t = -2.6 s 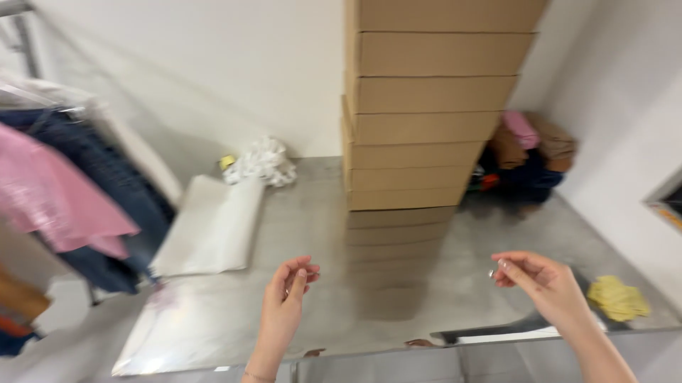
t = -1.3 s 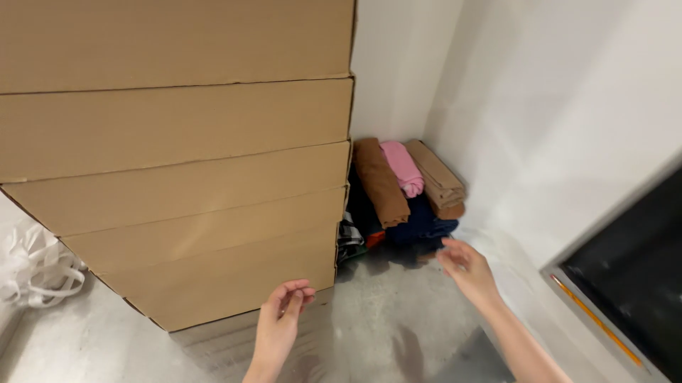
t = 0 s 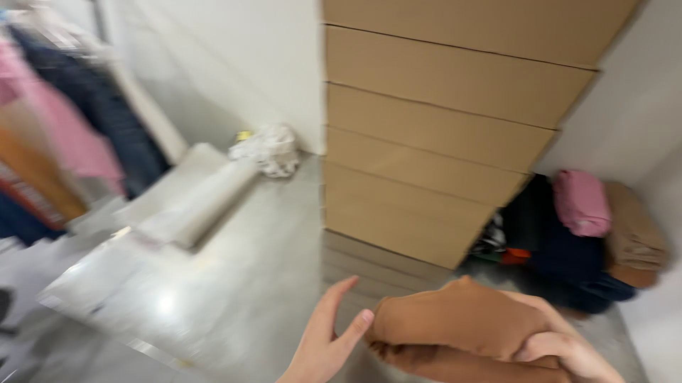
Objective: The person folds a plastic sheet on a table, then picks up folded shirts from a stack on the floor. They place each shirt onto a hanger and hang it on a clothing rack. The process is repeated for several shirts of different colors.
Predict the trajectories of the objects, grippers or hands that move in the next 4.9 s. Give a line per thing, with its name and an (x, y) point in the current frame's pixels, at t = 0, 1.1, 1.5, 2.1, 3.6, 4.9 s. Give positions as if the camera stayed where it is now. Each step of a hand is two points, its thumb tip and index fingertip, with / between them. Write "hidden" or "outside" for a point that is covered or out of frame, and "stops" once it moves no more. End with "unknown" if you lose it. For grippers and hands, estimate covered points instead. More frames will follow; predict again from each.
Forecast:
brown t-shirt: (464, 332) outside outside outside outside outside
left hand: (366, 313)/(355, 281) outside outside outside outside outside
right hand: (520, 339)/(498, 290) outside outside outside outside outside

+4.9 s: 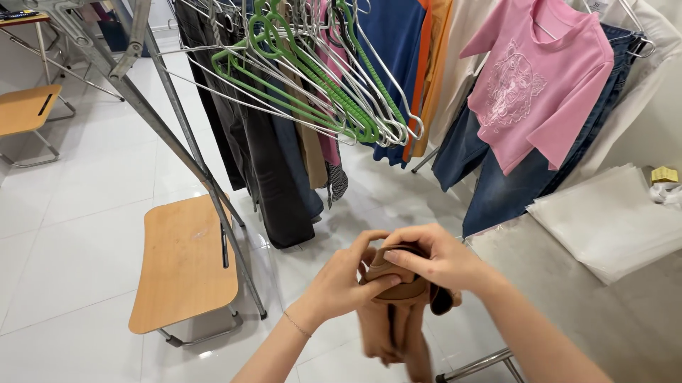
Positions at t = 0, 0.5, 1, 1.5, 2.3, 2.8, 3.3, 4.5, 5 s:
brown t-shirt: (396, 303) (422, 300) (386, 242) (323, 225) (326, 278) (306, 237) (327, 284) (457, 259) (488, 139)
silver wire hanger: (386, 85) (386, 85) (386, 85) (371, 63) (383, 174) (390, 240) (376, 291) (469, 194) (523, 40)
left hand: (393, 279)/(392, 239) (395, 261)/(414, 255) (296, 215)/(319, 196) (290, 197)/(311, 174) (283, 237)/(289, 216) (363, 267)/(377, 229) (286, 227)/(289, 222) (324, 209)/(326, 204) (402, 174)/(391, 145)
right hand: (389, 254)/(382, 261) (461, 250)/(436, 249) (473, 204)/(464, 201) (379, 78)/(375, 86) unknown

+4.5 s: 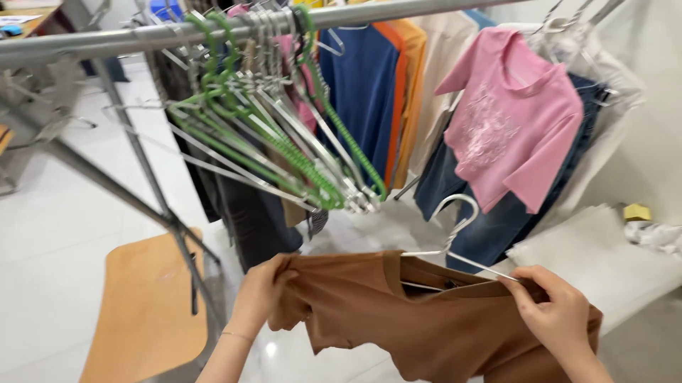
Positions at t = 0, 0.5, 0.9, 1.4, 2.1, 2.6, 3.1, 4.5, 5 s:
brown t-shirt: (437, 324) (462, 195) (453, 119) (473, 163) stops
silver wire hanger: (445, 257) (491, 97) (505, 35) (501, 64) stops
left hand: (290, 272)/(293, 266) (378, 222)/(365, 192) (386, 200)/(366, 173) (398, 215)/(385, 192) (470, 280)/(467, 256) outside outside outside outside
right hand: (505, 278)/(511, 279) (530, 133)/(533, 145) (523, 66)/(526, 73) (539, 122)/(545, 101) outside unknown

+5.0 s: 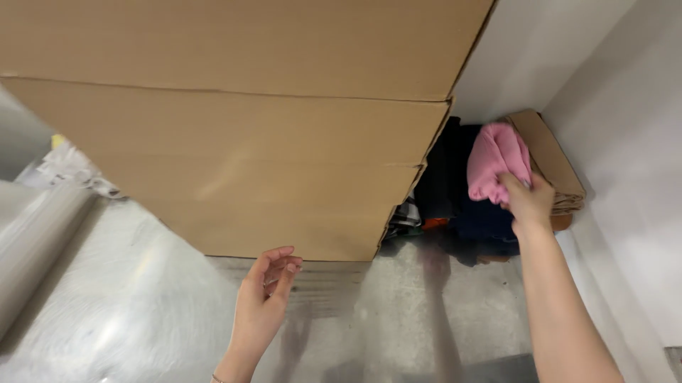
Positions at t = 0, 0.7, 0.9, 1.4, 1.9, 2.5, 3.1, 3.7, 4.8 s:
pink lace-trimmed top: (498, 162) outside outside outside outside outside hidden hidden hidden
left hand: (289, 267)/(293, 255) outside outside outside unknown
right hand: (501, 179)/(505, 183) outside outside outside outside unknown

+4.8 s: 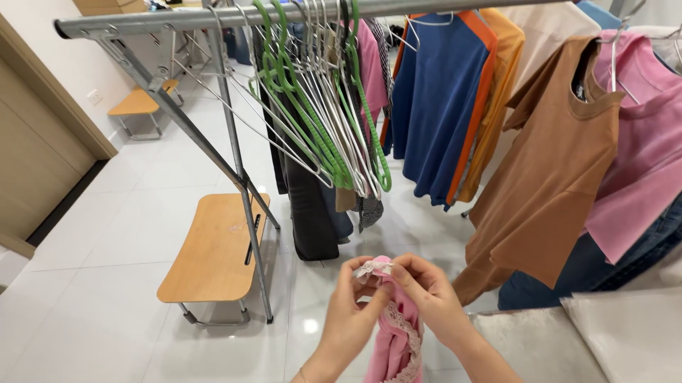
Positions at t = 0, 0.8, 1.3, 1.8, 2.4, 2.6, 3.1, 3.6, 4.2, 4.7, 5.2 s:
pink lace-trimmed top: (394, 324) (320, 293) (306, 291) (323, 292) (346, 296) (348, 315) (304, 328) (340, 295) (390, 318) (495, 229) (540, 151)
green plastic hanger: (365, 112) (363, 106) (418, 133) (427, 294) (431, 285) (449, 266) (363, 249) (322, 238) (429, 241) (543, 119) (582, 45)
left hand: (388, 285)/(374, 266) (310, 242)/(314, 253) (283, 245)/(301, 233) (309, 246)/(312, 242) (335, 260)/(331, 252) (335, 259)/(332, 260) (248, 253)/(251, 249) (207, 256)/(221, 257) (306, 250)/(307, 236) (419, 230)/(405, 199) (419, 223)/(419, 213)
right hand: (395, 267)/(389, 280) (368, 120)/(367, 135) (442, 187)/(436, 170) (479, 371)/(457, 335) (493, 359)/(469, 328) (474, 316)/(426, 314) (420, 340)/(421, 327) (464, 297)/(457, 289) (506, 280)/(499, 272) (591, 182)/(592, 176) (580, 102)/(585, 96)

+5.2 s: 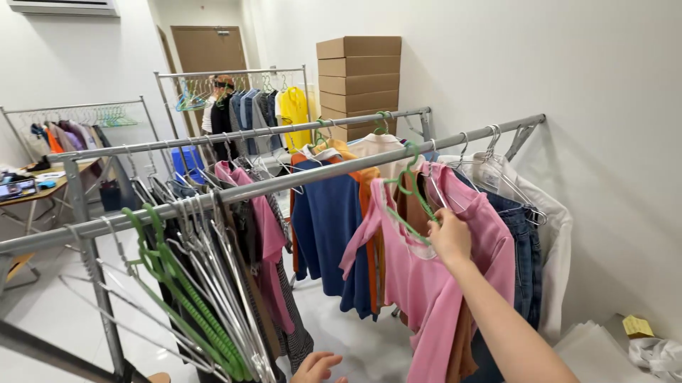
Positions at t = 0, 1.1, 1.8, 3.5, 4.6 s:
pink lace-trimmed top: (418, 277) (409, 296) stops
green plastic hanger: (410, 197) (424, 225) stops
left hand: (347, 373)/(344, 358) outside unknown
right hand: (430, 223)/(432, 217) outside unknown

